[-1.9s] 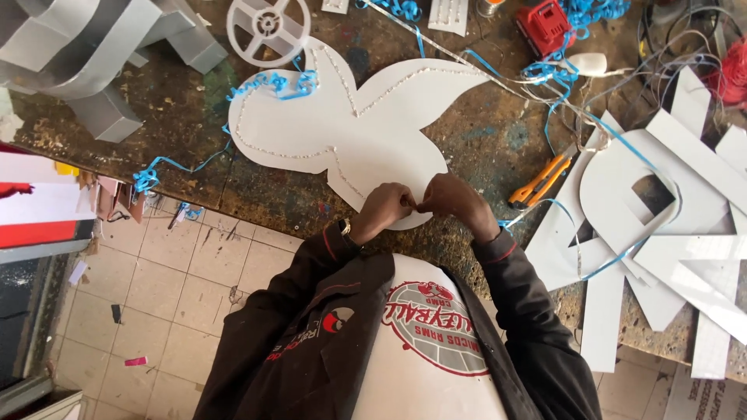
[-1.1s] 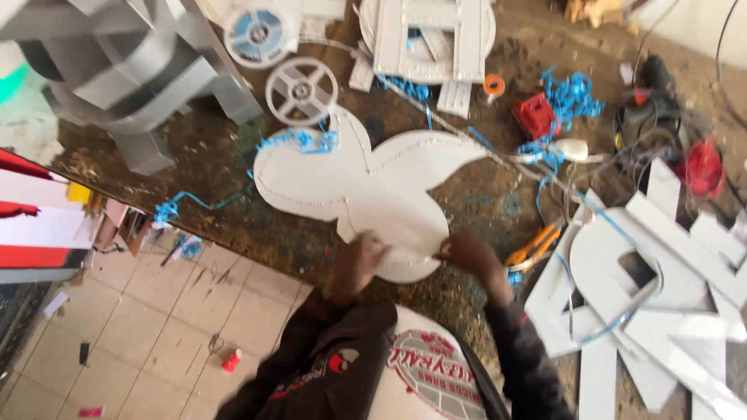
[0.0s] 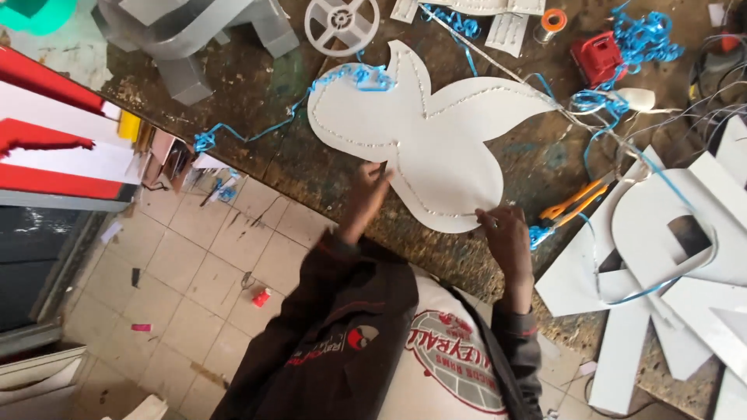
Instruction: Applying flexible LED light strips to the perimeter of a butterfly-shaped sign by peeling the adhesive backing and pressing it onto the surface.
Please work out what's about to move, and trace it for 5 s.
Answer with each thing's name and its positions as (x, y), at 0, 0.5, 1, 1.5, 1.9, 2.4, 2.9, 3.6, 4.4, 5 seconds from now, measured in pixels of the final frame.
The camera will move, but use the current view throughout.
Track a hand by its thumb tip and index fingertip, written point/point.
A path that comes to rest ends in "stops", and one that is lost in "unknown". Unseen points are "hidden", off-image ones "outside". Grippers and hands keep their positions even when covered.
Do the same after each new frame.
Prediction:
white butterfly-shaped sign: (420, 135) (418, 135) (415, 133) (418, 131) (412, 146) (450, 132) (435, 137) stops
white flexible LED strip: (441, 213) (427, 217) (429, 233) (413, 228) (386, 231) (386, 231) (332, 179) (314, 178) (272, 153) (283, 155)
left hand: (392, 173)/(382, 169) (398, 195)/(393, 191) (383, 201)/(386, 199) (394, 191)/(390, 195) (387, 208)/(384, 199) (373, 151)/(377, 141) (364, 178)/(372, 175) (360, 197)/(368, 194) (342, 181)/(357, 167) (343, 173)/(352, 174)
right hand: (474, 212)/(483, 222) (446, 201)/(473, 214) (450, 198)/(466, 209) (463, 174)/(490, 175) (463, 201)/(476, 223) (411, 232)/(413, 238) (372, 224)/(377, 235) (359, 211)/(373, 214) (341, 188)/(334, 197) (335, 204)/(337, 211)

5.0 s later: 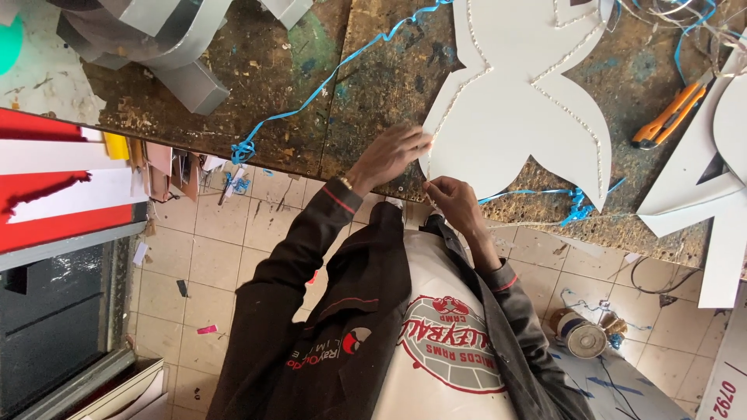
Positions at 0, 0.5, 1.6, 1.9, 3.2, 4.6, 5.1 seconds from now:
white flexible LED strip: (427, 170) (429, 163) (487, 166) (485, 168) (535, 186) (531, 195) (534, 194)
curly blue adhesive backing ribbon: (578, 207) (578, 207) (578, 207) (578, 207) (578, 207) (609, 174) (616, 176)
left hand: (417, 148)/(427, 146) (411, 164)/(431, 148) (444, 185)/(440, 158) (445, 185)/(439, 157) (466, 194)/(464, 176) (475, 192)/(474, 191) (475, 202)/(477, 195)
right hand: (424, 186)/(423, 192) (421, 184)/(424, 191) (442, 186)/(448, 195) (443, 184)/(453, 196) (507, 197)/(520, 204) (490, 198)/(495, 196) (494, 190)/(500, 185)

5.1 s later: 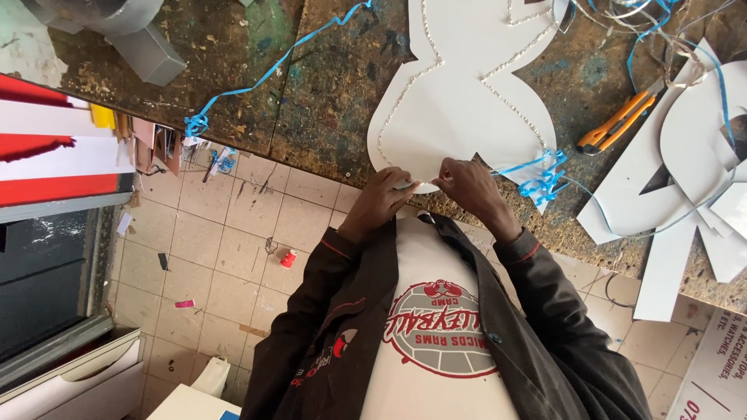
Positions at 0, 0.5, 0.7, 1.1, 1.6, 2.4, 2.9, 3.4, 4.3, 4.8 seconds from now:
white flexible LED strip: (425, 183) (427, 183) (430, 181) (438, 180) (439, 179) (450, 167) (449, 161) (454, 156) (469, 135) (486, 121)
curly blue adhesive backing ribbon: (543, 177) (544, 183) (545, 182) (553, 173) (553, 173) (553, 173) (553, 173) (553, 173) (553, 173) (566, 145)
left hand: (414, 194)/(418, 187) (419, 205)/(425, 184) (421, 210)/(424, 184) (422, 208)/(428, 185) (417, 206)/(422, 188) (439, 207)/(443, 184) (440, 215)/(445, 184) (445, 224)/(448, 183) (471, 182)/(469, 150) (468, 138)/(468, 127)
right hand: (436, 184)/(444, 179) (437, 182)/(443, 179) (439, 184)/(446, 180) (452, 179)/(459, 175) (462, 169)/(469, 166) (462, 153)/(466, 144) (458, 151)/(461, 142) (465, 141)/(463, 130) (476, 119)/(473, 110) (523, 90)/(518, 88)

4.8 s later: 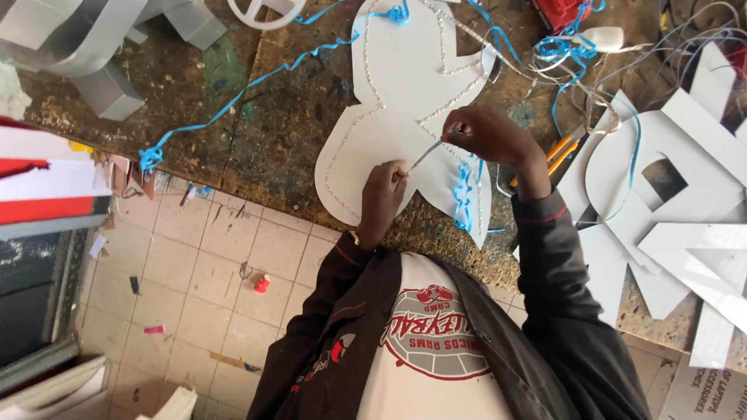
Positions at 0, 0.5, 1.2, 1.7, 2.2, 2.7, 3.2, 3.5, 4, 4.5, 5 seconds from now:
white flexible LED strip: (418, 162) (419, 160) (416, 159) (409, 157) (406, 152) (417, 137) (414, 134) (413, 133) (423, 147) (416, 152) (420, 156)
curly blue adhesive backing ribbon: (463, 192) (480, 188) (473, 203) (473, 203) (473, 203) (473, 203) (473, 203) (473, 203) (474, 213) (500, 238) (494, 225)
left hand: (406, 176)/(405, 166) (407, 175)/(408, 173) (410, 170)/(404, 170) (414, 173)/(401, 159) (422, 181)/(410, 160) (412, 148)/(407, 149) (411, 145)/(405, 145) (411, 144)/(405, 144) (409, 145)/(412, 140) (407, 149)/(411, 145) (409, 150)/(414, 148)
right hand: (443, 137)/(441, 134) (547, 111)/(556, 105) (419, 150)/(423, 148) (408, 144)/(411, 141) (401, 145)/(416, 143) (428, 131)/(435, 142) (421, 128)/(426, 129) (424, 131)/(429, 132) (441, 164)/(450, 179) (522, 228)/(526, 236) (530, 192)/(542, 180)

